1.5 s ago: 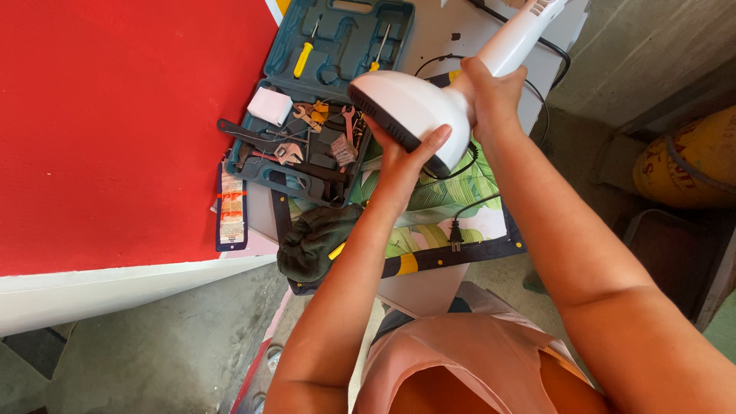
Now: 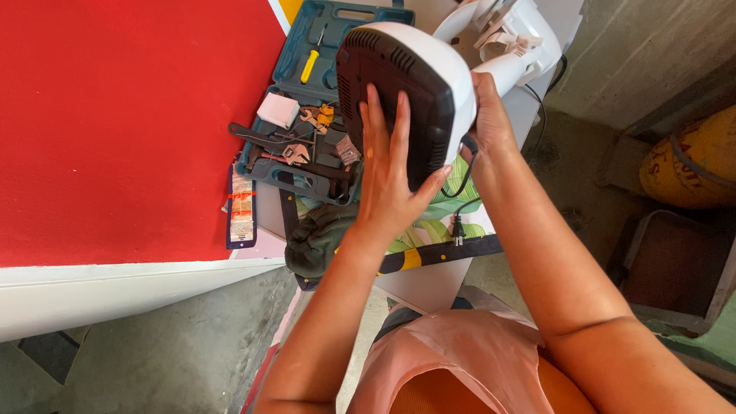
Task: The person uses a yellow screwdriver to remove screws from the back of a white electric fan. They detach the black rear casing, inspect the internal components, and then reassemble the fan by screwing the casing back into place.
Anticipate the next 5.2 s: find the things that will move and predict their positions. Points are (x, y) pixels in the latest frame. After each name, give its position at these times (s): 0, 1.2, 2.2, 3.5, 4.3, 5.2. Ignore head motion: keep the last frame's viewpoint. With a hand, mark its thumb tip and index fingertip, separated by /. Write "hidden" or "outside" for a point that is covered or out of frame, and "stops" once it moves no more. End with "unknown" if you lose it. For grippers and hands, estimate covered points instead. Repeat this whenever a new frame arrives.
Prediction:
white electric fan with black base: (431, 86) (415, 65) (403, 75) (423, 76) (479, 79) (510, 86)
left hand: (450, 168)/(400, 96) (432, 149)/(437, 141) (447, 334)/(469, 296) (360, 128)/(343, 72) (409, 105)/(396, 23) (455, 99)/outside
right hand: (471, 73)/(452, 75) (460, 41)/(446, 47) (464, 53)/(452, 55) (503, 184)/(517, 139) (493, 178)/(489, 133) (514, 190)/(497, 143)

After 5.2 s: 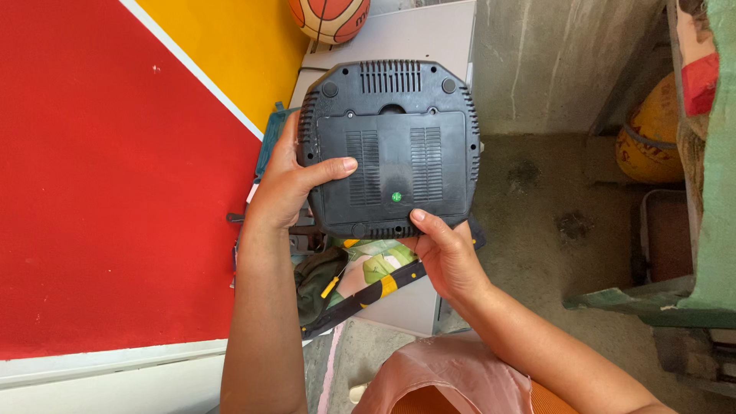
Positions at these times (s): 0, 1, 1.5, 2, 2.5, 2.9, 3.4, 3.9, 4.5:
white electric fan with black base: (391, 147) (411, 123) (404, 113) (398, 133) (373, 153) (382, 150) (380, 143) (376, 146) (371, 146)
yellow screwdriver: (335, 282) (335, 282) (335, 282) (338, 276) (341, 270) (285, 268) (329, 254) (335, 242) (332, 235)
left hand: (351, 166)/(328, 107) (381, 124)/(371, 58) (294, 128)/(301, 117) (346, 298)/(346, 291) (349, 267)/(344, 259) (295, 271)/(288, 262) (349, 243)/(337, 236) (350, 234)/(334, 229) (351, 226)/(335, 223)
right hand: (418, 211)/(409, 183) (428, 192)/(411, 171) (423, 178)/(409, 162) (411, 182)/(398, 172) (389, 195)/(383, 178) (395, 197)/(390, 179) (392, 199)/(397, 172) (376, 219)/(402, 182) (372, 220)/(396, 185)

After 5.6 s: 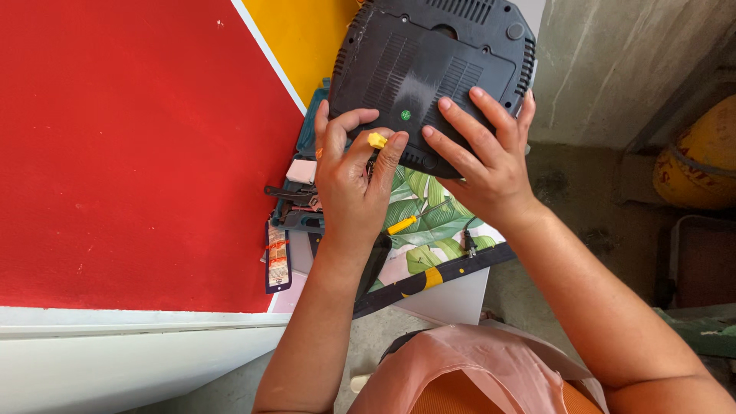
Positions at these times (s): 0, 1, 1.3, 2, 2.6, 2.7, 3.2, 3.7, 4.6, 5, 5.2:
yellow screwdriver: (377, 141) (390, 153) (391, 156) (388, 162) (391, 167) (391, 167) (395, 163) (398, 167) (401, 161) stops
left hand: (406, 138)/(393, 135) (405, 155)/(387, 144) (400, 161)/(392, 150) (404, 163)/(394, 154) (410, 174)/(405, 163) (405, 169)/(403, 158) (414, 161)/(404, 150) (406, 166)/(404, 151) (414, 164)/(412, 151) (424, 169)/(412, 154) (411, 158)/(407, 145)
right hand: (428, 166)/(427, 134) (439, 171)/(417, 147) (443, 175)/(420, 146) (438, 175)/(419, 147) (434, 176)/(421, 148) (435, 176)/(422, 148) (436, 175)/(423, 148) stops

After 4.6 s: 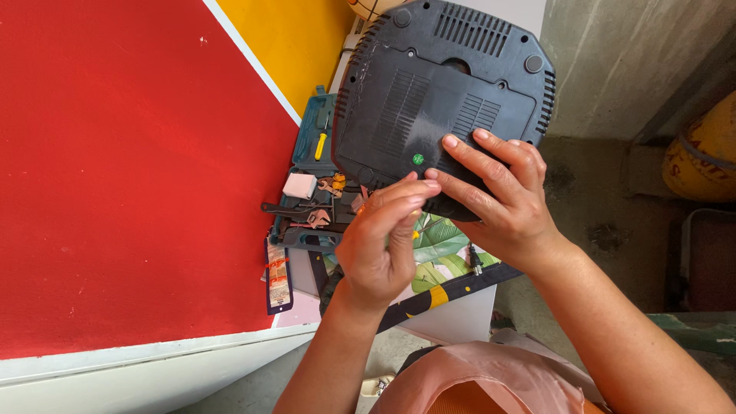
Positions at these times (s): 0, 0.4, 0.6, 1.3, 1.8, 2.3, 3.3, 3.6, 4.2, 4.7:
left hand: (420, 206)/(419, 196) (432, 211)/(419, 200) (417, 201)/(412, 190) (419, 206)/(415, 195) (429, 209)/(416, 199) (422, 206)/(402, 192) (441, 215)/(419, 197) (418, 205)/(401, 195) (421, 212)/(422, 202) (423, 202)/(400, 190)
right hand: (444, 197)/(433, 174) (444, 197)/(432, 176) (447, 199)/(432, 177) (446, 197)/(430, 176) (445, 196)/(431, 177) (447, 198)/(433, 175) (443, 199)/(432, 170) (442, 195)/(430, 169) (447, 198)/(431, 171) (436, 214)/(434, 176)

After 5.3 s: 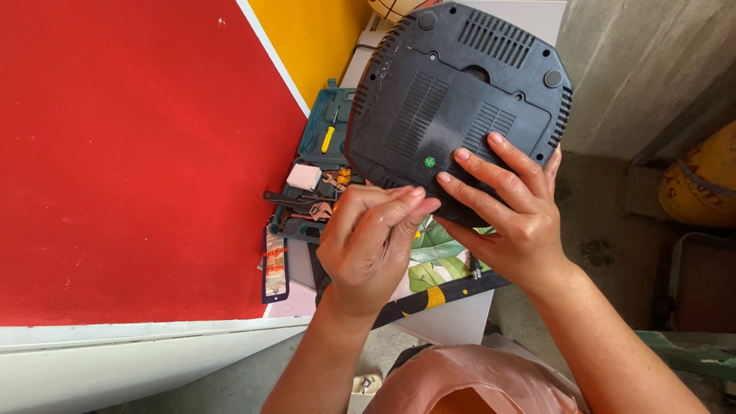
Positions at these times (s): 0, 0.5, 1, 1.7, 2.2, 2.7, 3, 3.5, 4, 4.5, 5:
yellow screwdriver: (417, 200) (415, 203) (415, 208) (410, 209) (411, 212) (409, 217) (415, 202) (417, 209) (408, 213) (407, 218) (414, 213)
left hand: (433, 205)/(416, 193) (436, 206)/(423, 195) (450, 226)/(430, 209) (443, 218)/(422, 206) (422, 218)/(420, 206) (422, 220)/(424, 202) (445, 217)/(429, 199) (430, 215)/(426, 193) (416, 213)/(414, 185) (429, 212)/(408, 206) (431, 233)/(425, 210)

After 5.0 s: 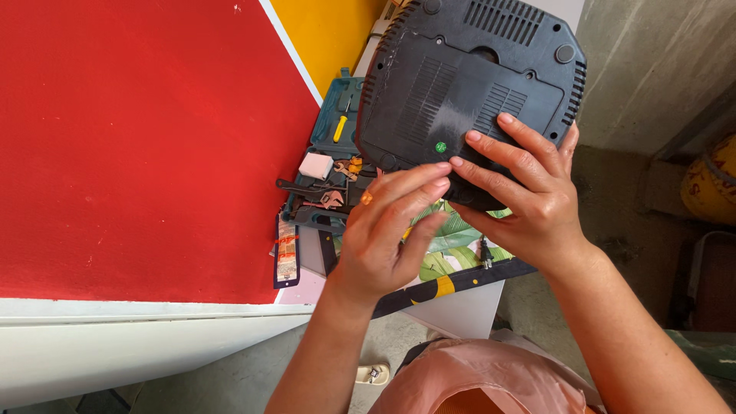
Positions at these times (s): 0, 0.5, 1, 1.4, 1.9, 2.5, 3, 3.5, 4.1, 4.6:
white electric fan with black base: (469, 94) (468, 96) (470, 92) (468, 93) (459, 97) (460, 99) (469, 112) (471, 147) (445, 129) (473, 139)
yellow screwdriver: (425, 193) (425, 190) (425, 186) (427, 196) (420, 195) (416, 197) (412, 206) (397, 250) (379, 223) (409, 216)
left hand: (441, 215)/(437, 190) (426, 200)/(434, 183) (434, 190)/(431, 171) (461, 204)/(435, 180) (423, 202)/(424, 195) (428, 206)/(419, 192) (415, 204)/(409, 197) (405, 247)/(396, 233) (387, 231)/(371, 232) (415, 216)/(407, 214)
right hand: (455, 203)/(456, 166) (456, 207)/(455, 172) (456, 204)/(455, 167) (454, 205)/(454, 168) (452, 206)/(446, 171) (453, 209)/(447, 174) (588, 109)/(535, 79) (516, 191)/(515, 146) (472, 183)/(493, 117) (471, 193)/(495, 143)

